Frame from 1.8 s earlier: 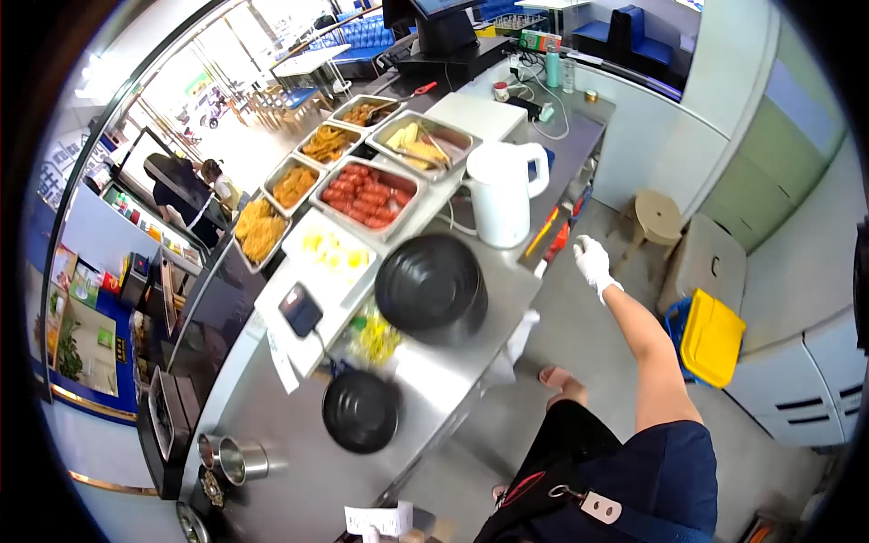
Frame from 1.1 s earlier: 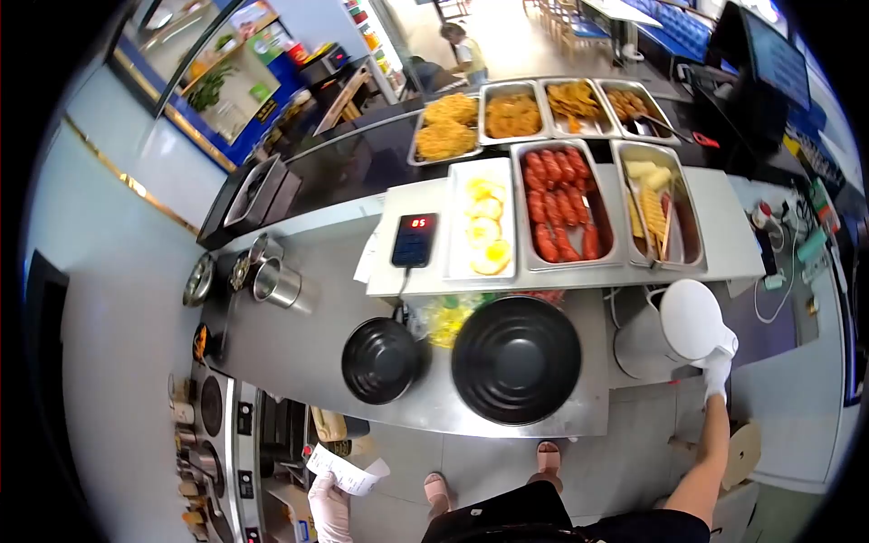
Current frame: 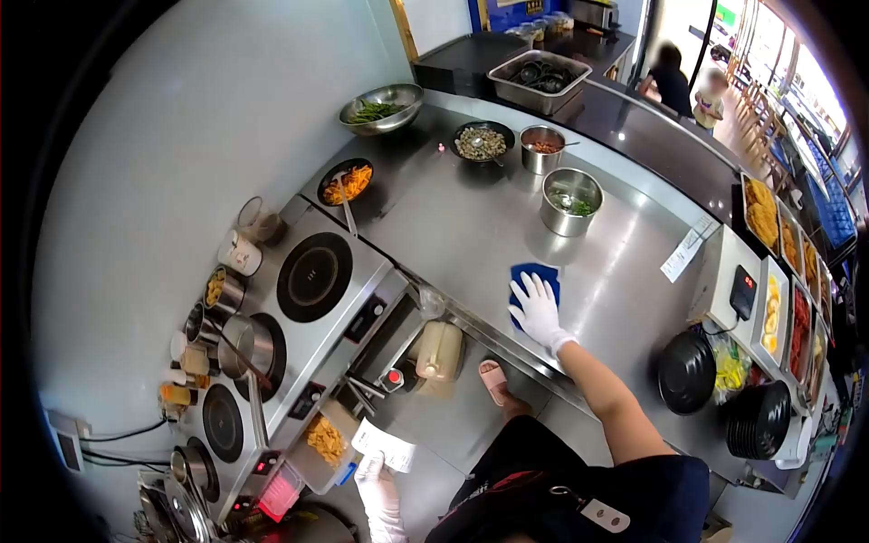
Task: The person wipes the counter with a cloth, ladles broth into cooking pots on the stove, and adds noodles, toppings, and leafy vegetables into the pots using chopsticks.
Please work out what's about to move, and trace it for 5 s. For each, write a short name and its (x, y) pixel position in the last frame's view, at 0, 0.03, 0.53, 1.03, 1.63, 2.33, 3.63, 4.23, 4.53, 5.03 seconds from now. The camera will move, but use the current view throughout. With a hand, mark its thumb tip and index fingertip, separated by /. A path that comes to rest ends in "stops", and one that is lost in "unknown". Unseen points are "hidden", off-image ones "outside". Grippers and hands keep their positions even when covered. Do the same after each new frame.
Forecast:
white paper receipt: (384, 445) (381, 435) (368, 298) (358, 289) (354, 268) (423, 223) (413, 218) stops
blue cloth: (535, 284) (527, 275) (443, 157) (438, 170) (445, 191) (446, 236) stops
left hand: (378, 455)/(379, 442) (375, 444)/(376, 431) (352, 309)/(364, 317) (349, 289)/(354, 287) (337, 270)/(339, 267) (407, 214)/(411, 218) (424, 260)/(421, 245) outside outside outside
right hand: (513, 306)/(515, 282) (509, 293)/(510, 274) (441, 164)/(444, 152) (437, 164)/(438, 153) (436, 187)/(433, 178) (437, 145)/(436, 146) (440, 226)/(435, 208) (288, 476)/(284, 473) (247, 504)/(253, 509) (194, 494)/(205, 512)

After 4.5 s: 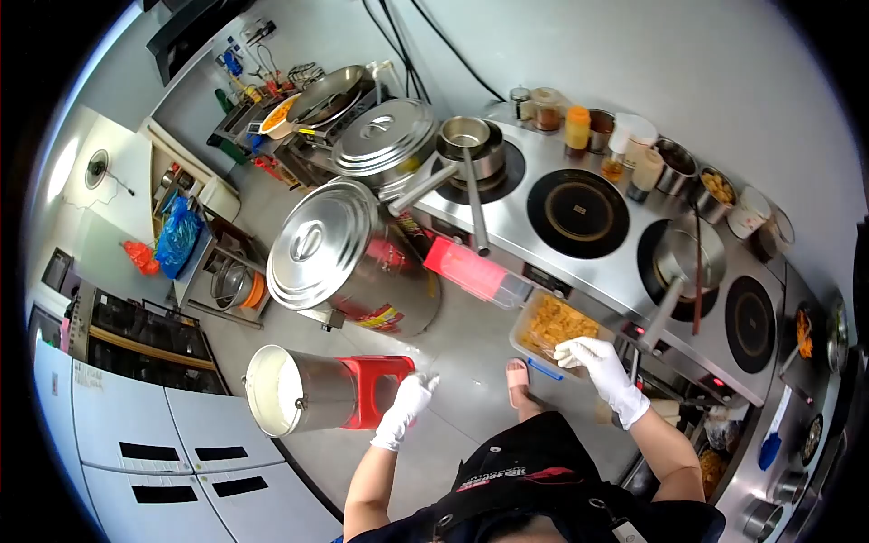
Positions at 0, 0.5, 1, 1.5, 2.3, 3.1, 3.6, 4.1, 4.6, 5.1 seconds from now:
long steel ladle: (467, 149) (463, 145) (455, 136) (465, 144) (472, 136) (696, 204) (759, 236) (531, 50) (367, 128) (472, 122)
round steel stockpot lid: (384, 137) (384, 137) (383, 133) (378, 138) (352, 132) stops
long brown chopsticks: (698, 269) (698, 269) (698, 269) (698, 269) hidden (692, 276) (648, 194) (197, 268) (280, 446) hidden
left hand: (437, 380)/(434, 377) (360, 188)/(359, 189) (383, 125)/(382, 128) (378, 126)/(376, 131) (383, 104)/(386, 113) (703, 252)/(698, 261) (651, 199)/(655, 204) (199, 274)/(206, 273) (278, 448)/(278, 450) (317, 314)/(317, 316)
right hand: (573, 347)/(562, 351) (501, 202)/(468, 220) (486, 189)/(495, 197) (513, 196)/(518, 199) (526, 209)/(528, 213) (650, 431)/(659, 409) (678, 429)/(673, 416) (662, 341)/(638, 322) (445, 278)/(457, 276) (567, 360)/(559, 336)

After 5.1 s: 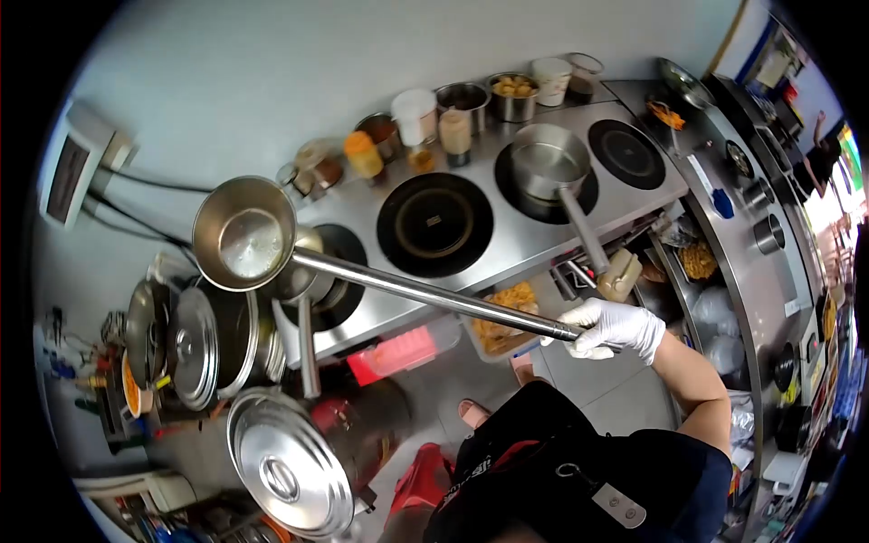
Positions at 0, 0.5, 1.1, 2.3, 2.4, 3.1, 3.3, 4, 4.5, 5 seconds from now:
long steel ladle: (295, 254) (529, 108) (402, 73) (220, 327) (225, 337) (220, 330) (216, 322) (230, 325) (207, 327) (193, 308)
steel saucepan: (550, 162) (585, 143) (439, 158) (147, 418) (149, 415) (153, 403) (153, 399) (158, 406) (157, 401) (156, 376)
left hand: (364, 511)/(363, 510) (578, 217)/(578, 229) (456, 362)/(448, 353) (231, 476)/(239, 476) (229, 473)/(239, 474) (224, 457)/(234, 459) (224, 455)/(233, 456) (226, 459)/(236, 460) (230, 461)/(238, 460) (232, 442)/(235, 439)
right hand: (581, 348)/(553, 340) (691, 278)/(671, 266) (627, 188)/(603, 187) (233, 290)/(237, 289) (234, 299)/(238, 299) (238, 298)/(242, 296) (240, 296)/(243, 295) (249, 311)/(249, 311) (233, 306)/(234, 307) (235, 286)/(238, 289)

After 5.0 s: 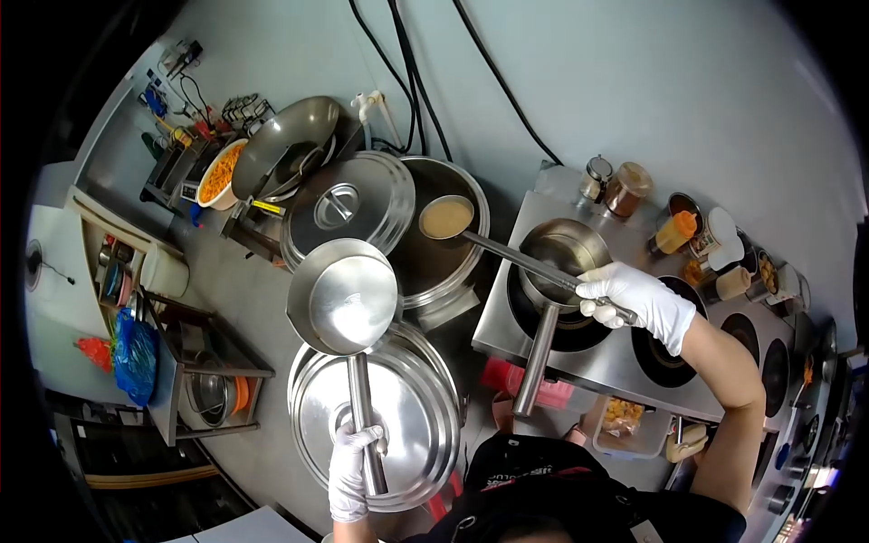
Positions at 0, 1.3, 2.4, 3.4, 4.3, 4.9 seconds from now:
long steel ladle: (466, 233) (816, 424) (796, 413) (771, 404) (802, 401) (766, 289)
steel saucepan: (344, 296) (723, 297) (746, 355) stops
steel saucepan: hidden hidden hidden hidden (738, 481) (715, 356)
left hand: (379, 429)/(378, 422) (695, 437)/(685, 426) (735, 417)/(731, 412) (693, 426)/(690, 429) (676, 522)/(670, 516) (635, 510)/(625, 504)
right hand: (580, 288)/(579, 294) (776, 525)/(773, 508) (762, 502)/(762, 491) (748, 494)/(757, 477) (766, 519)/(771, 504) (795, 480)/(791, 452)

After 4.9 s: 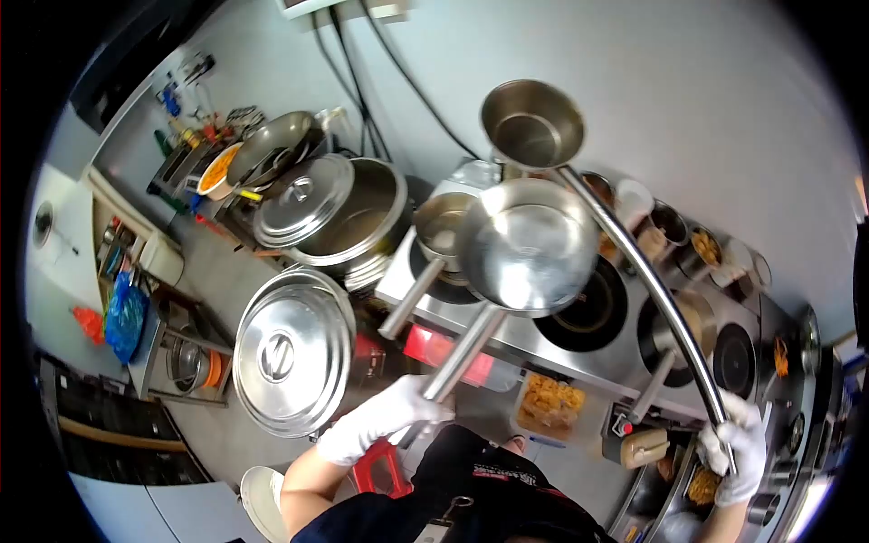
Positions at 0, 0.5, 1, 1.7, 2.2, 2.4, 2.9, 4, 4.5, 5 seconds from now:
long steel ladle: (562, 168) (385, 196) (363, 233) (377, 235) (369, 219) (375, 216) (381, 199) (626, 289) (758, 367) (769, 389)
steel saucepan: (527, 247) (234, 261) (225, 265) (232, 268) (244, 255) (253, 247) (279, 230) (630, 259) (752, 336) (749, 363)
left hand: (453, 417)/(446, 411) (255, 369)/(255, 370) (244, 347)/(245, 352) (246, 343)/(247, 347) (251, 344)/(253, 347) (257, 340)/(259, 344) (273, 326)/(274, 323) (550, 383)/(543, 378) (707, 416)/(701, 412) (725, 418)/(721, 415)
right hand: (722, 425)/(710, 389) (445, 202)/(432, 182) (371, 215)/(371, 216) (366, 221)/(367, 222) (378, 208)/(378, 212) (393, 206)/(394, 207) (426, 213)/(423, 218) (728, 536)/(728, 505) outside/(764, 526) (760, 494)/(759, 489)

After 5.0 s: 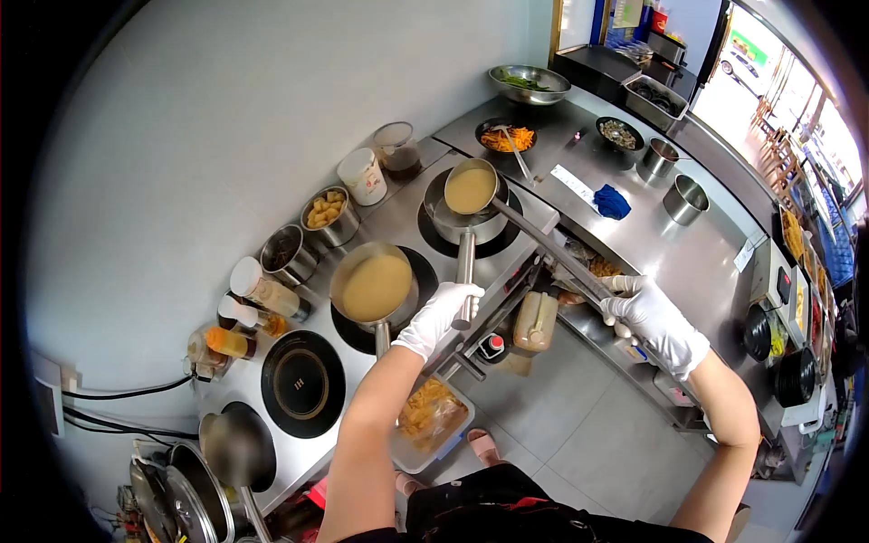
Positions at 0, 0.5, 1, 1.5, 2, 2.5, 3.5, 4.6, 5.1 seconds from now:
long steel ladle: (493, 201) (499, 198) (494, 197) (448, 218) (219, 447) (227, 452) stops
round steel stockpot lid: (183, 509) (183, 509) (183, 509) (183, 509) (183, 509) (187, 514) (188, 498) (210, 488) (210, 488)
left hand: (482, 290)/(475, 295) (488, 271)/(482, 281) (397, 369)/(376, 340) (249, 531)/(235, 526) (210, 533)/(205, 538) (190, 510)/(184, 515) (210, 490)/(197, 481) outside (408, 535)/(406, 531)
right hand: (604, 306)/(596, 301) (588, 309)/(587, 283) (597, 327)/(591, 296) (563, 353)/(558, 324) (287, 517)/(281, 498) (259, 481)/(283, 490) (400, 485)/(407, 492) (448, 361)/(446, 364) (441, 358)/(441, 362)

